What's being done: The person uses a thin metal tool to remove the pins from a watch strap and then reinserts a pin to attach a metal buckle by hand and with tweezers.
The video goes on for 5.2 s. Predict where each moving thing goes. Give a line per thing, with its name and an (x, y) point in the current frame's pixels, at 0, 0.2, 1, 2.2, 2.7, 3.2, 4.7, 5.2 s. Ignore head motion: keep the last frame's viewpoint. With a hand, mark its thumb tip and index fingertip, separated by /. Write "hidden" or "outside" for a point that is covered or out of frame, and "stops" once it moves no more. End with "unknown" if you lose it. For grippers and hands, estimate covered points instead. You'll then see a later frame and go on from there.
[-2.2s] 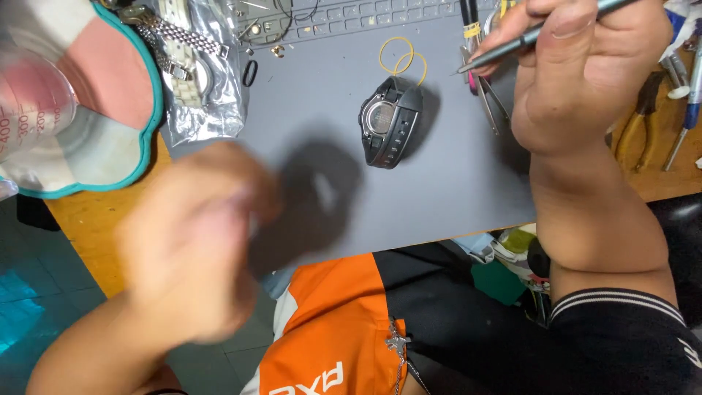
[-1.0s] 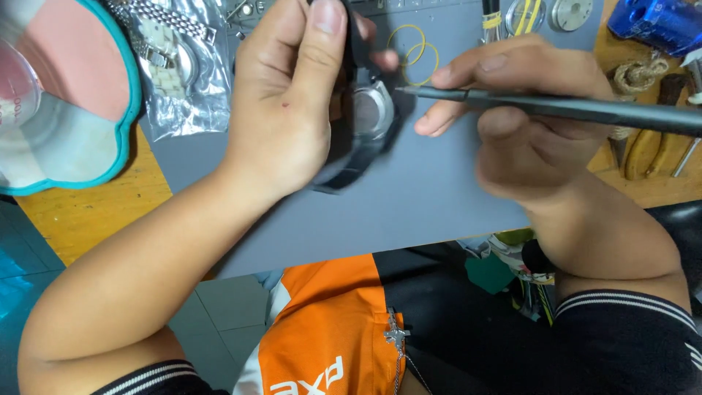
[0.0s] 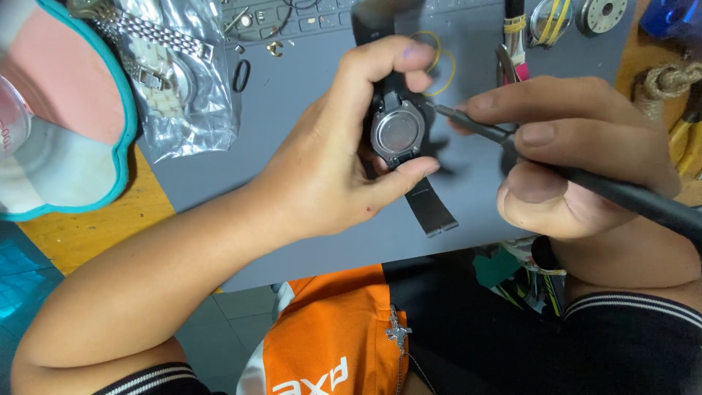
black digital wristwatch: (397, 129) (390, 118) (387, 126) (390, 122) (394, 118) (392, 114) (399, 117) (393, 122)
dark gray precision screwdriver: (570, 173) (561, 175) (528, 210) (510, 209) (526, 170) (524, 139) (521, 129) (503, 176)
left hand: (429, 169)/(416, 57) (428, 154)/(389, 69) (431, 156)/(385, 41) (421, 142)/(399, 50) (417, 132)/(400, 44) (418, 117)/(394, 44) (419, 112)/(396, 44) (417, 120)/(374, 43)
right hand: (532, 181)/(528, 134) (503, 161)/(500, 134) (455, 195)/(471, 168) (426, 179)/(446, 149) (433, 147)/(450, 120) (423, 100)/(416, 108) (439, 93)/(427, 103) (439, 140)/(434, 140)

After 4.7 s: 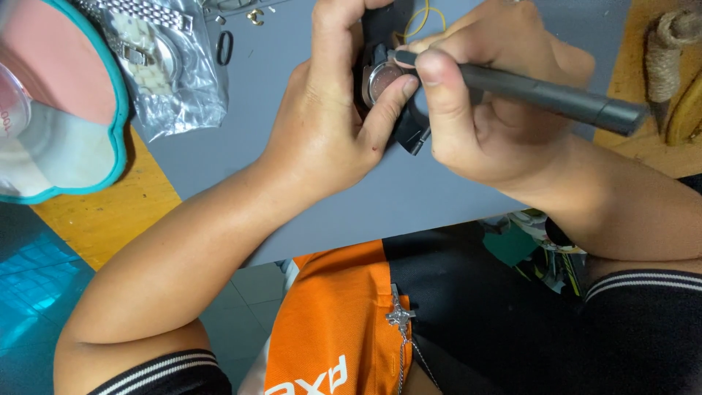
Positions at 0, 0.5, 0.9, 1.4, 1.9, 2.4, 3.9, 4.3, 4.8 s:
black digital wristwatch: (387, 84) (378, 90) (377, 90) (380, 90) (377, 76) (381, 68) (384, 69) (383, 81) (410, 109)
dark gray precision screwdriver: (521, 89) (501, 136) (506, 111) (508, 129) (515, 114) (538, 97) (564, 86) (580, 48) outside
left hand: (411, 80)/(380, 3) (408, 87)/(353, 0) (406, 88)/(351, 10) (413, 86)/(354, 7) (404, 83)/outside (407, 64)/(408, 33) (412, 62)/(412, 39) (414, 79)/(419, 26) (439, 122)/(438, 108)
right hand: (427, 54)/(420, 69) (427, 104)/(426, 108) (423, 86)/(428, 106) (434, 95)/(421, 96) (429, 96)/(412, 79) (439, 80)/(489, 108) (461, 69)/(502, 63) (529, 58)/(516, 39) (468, 41)/(474, 73)

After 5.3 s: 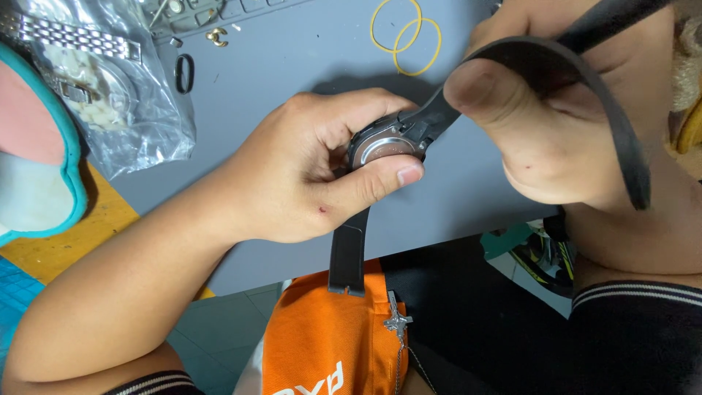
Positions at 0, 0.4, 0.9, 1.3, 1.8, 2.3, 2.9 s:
black digital wristwatch: (386, 147) (381, 134) (381, 136) (380, 140) (315, 121) (256, 99) (292, 61)
dark gray precision screwdriver: (598, 24) (601, 22) (627, 20) (638, 58) (555, 45) (439, 115) (509, 214)
left hand: (417, 169)/(419, 148) (413, 149)/(403, 145) (414, 151)/(416, 124) (417, 158)/(423, 97) (324, 124)/(331, 70) (228, 114)/(256, 48) (245, 68)/outside
right hand: (474, 74)/(496, 106) (454, 61)/(496, 101) (450, 68)/(540, 121) (469, 99)/(539, 141) (494, 70)/(499, 87) (437, 116)/(429, 100) outside

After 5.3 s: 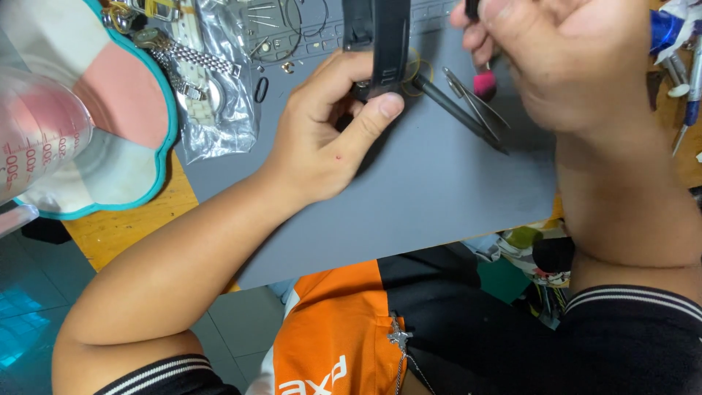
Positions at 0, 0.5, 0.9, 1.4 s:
black digital wristwatch: (375, 66) (384, 136) (378, 141) (371, 142)
black strap keeper loop: (473, 9) (453, 66) (457, 72) (440, 87)
left hand: (394, 103)/(398, 67) (393, 152)/(395, 139) (387, 148)/(403, 117) (389, 144)/(395, 120)
right hand: (486, 7)/(472, 26) (473, 76)/(468, 40) (473, 86)/(465, 49) (435, 104)/(438, 64)

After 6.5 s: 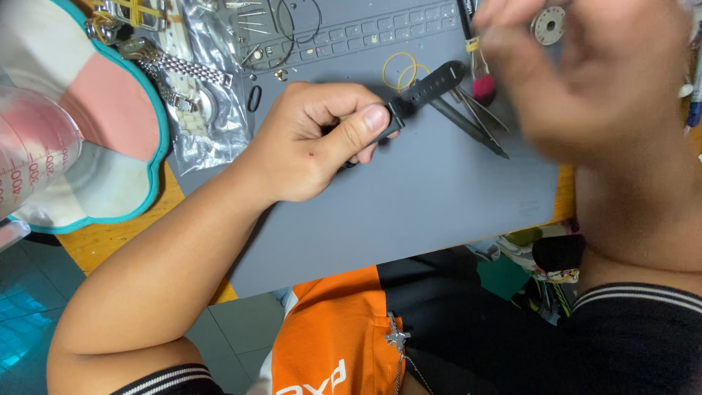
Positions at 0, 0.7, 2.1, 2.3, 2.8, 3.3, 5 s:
black digital wristwatch: (378, 123) (353, 134) (371, 156) (367, 146) (368, 147) (386, 170) (370, 122)
metal tweezers: (478, 109) (478, 109) (478, 109) (478, 109) (478, 109) (478, 109) (457, 44)
small metal buckle pin: hidden (392, 129) hidden hidden hidden (369, 55) (369, 55)
left hand: (383, 115)/(382, 142) (375, 128)/(366, 153) (397, 165)/(371, 176) (385, 150)/(371, 169) (385, 149)/(369, 171) (390, 177)/(358, 188) (376, 105)/(380, 114)
right hand: (463, 63)/(481, 67) (411, 119)/(402, 124) (386, 52)/(382, 34) (366, 55)/(360, 56) (384, 51)/(385, 70) (494, 87)/(510, 87) (493, 15)/(467, 42)

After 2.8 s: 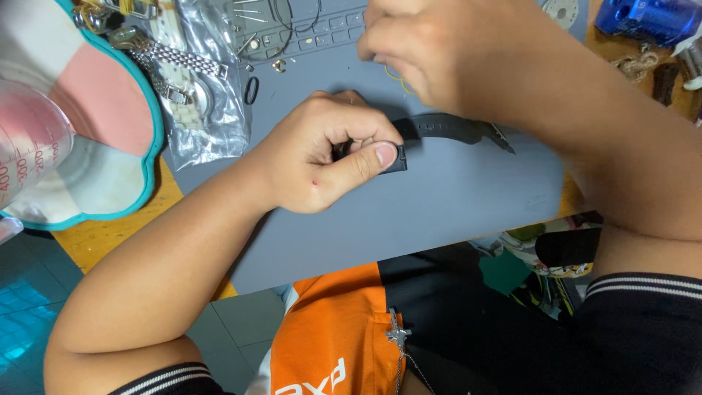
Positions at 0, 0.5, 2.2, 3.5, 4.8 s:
black digital wristwatch: (378, 143) (396, 167) (380, 116) stops
metal tweezers: (495, 99) (495, 99) (475, 33) (451, 56) hidden
left hand: (397, 146)/(379, 168) (400, 174)/(367, 186) (387, 99)/(390, 108) (383, 97)/(389, 102) (388, 103)/(395, 111)
right hand: (393, 41)/(394, 61) (507, 80)/(524, 80) (512, 3)/(482, 32) (479, 35)/(476, 33) unknown

